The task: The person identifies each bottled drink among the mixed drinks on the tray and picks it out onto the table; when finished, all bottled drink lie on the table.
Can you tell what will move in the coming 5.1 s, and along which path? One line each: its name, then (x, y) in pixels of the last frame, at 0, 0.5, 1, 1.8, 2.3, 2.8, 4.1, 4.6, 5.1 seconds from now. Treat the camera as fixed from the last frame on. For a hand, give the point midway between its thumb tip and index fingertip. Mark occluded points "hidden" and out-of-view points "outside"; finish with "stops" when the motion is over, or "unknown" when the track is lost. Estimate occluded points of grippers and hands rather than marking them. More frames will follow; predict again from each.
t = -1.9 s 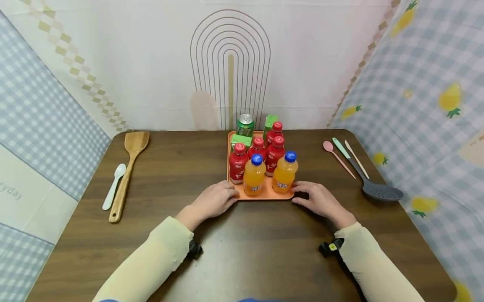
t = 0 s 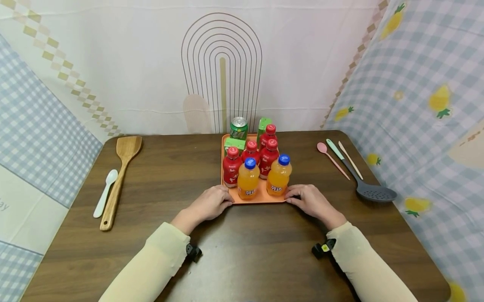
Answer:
orange plastic tray: (254, 171) (251, 171) (230, 173) (208, 170) stops
orange soda bottle with blue cap: (279, 177) (276, 178) (254, 179) (231, 173) (231, 172) (231, 172) (230, 172) (234, 172) (265, 163)
orange soda bottle with blue cap: (248, 180) (244, 180) (223, 182) (199, 179) stops
red drink bottle with red cap: (268, 159) (265, 159) (244, 160) (219, 155) stops
red drink bottle with red cap: (268, 138) (266, 137) (245, 138) (220, 135) stops
left hand: (235, 204) (231, 204) (210, 207) (190, 203) (194, 202) stops
right hand: (287, 200) (283, 201) (263, 202) (242, 195) (241, 195) (242, 188) (229, 159) (233, 156) (265, 147)

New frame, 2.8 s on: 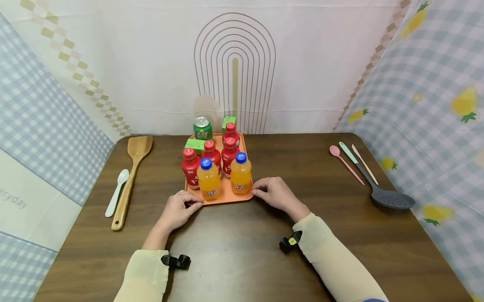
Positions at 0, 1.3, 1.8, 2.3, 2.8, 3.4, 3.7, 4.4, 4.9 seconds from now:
orange soda bottle with blue cap: (241, 174) (241, 175) (245, 174) (277, 165) (298, 160) stops
right hand: (252, 190) (240, 161) (245, 158) (277, 150) (300, 144) stops

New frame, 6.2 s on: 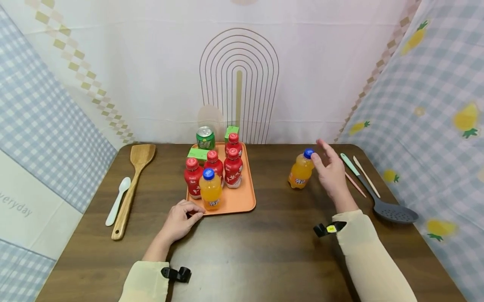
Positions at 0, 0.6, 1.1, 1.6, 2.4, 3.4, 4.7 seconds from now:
orange soda bottle with blue cap: (211, 190) (211, 190) (211, 190) (211, 190) (211, 191) (223, 188) (267, 176)
right hand: (316, 147) (268, 167) (234, 172) (216, 175) (208, 175) (223, 172) (272, 158)

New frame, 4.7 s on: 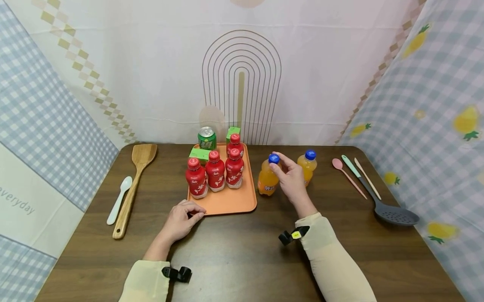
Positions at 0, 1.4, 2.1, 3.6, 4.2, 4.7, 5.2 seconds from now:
orange soda bottle with blue cap: (268, 176) (276, 169) (275, 170) (279, 171) stops
right hand: (274, 158) (281, 152) (282, 153) (274, 148) (244, 153) (235, 155) (235, 158)

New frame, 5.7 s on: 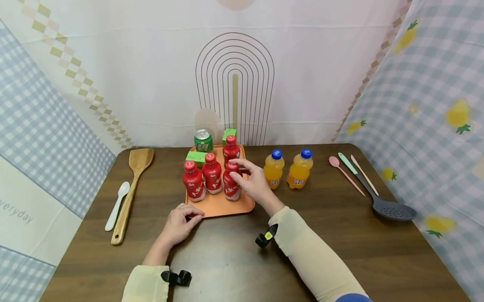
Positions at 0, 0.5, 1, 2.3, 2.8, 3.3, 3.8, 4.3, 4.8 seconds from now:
red drink bottle with red cap: (232, 182) (235, 187) (236, 189) (271, 188) (299, 189) (309, 189) stops
right hand: (232, 167) (234, 171) (236, 172) (275, 170) (304, 171) (316, 172) stops

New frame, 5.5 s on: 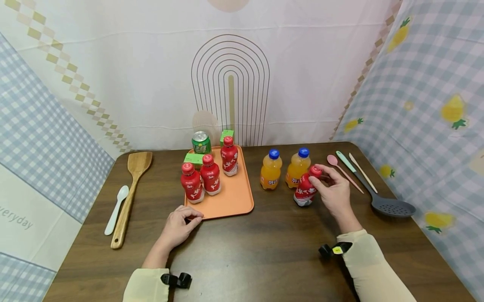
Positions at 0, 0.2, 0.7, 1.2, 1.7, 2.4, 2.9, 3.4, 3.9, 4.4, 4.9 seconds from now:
red drink bottle with red cap: (229, 156) (229, 156) (229, 156) (229, 156) (229, 156) (229, 156) (229, 156) (229, 157) (229, 158) (227, 163) (228, 169)
right hand: (315, 171) (315, 171) (315, 169) (313, 162) (290, 162) (239, 155) (230, 143) (228, 142) (229, 143) (227, 148) (227, 155)

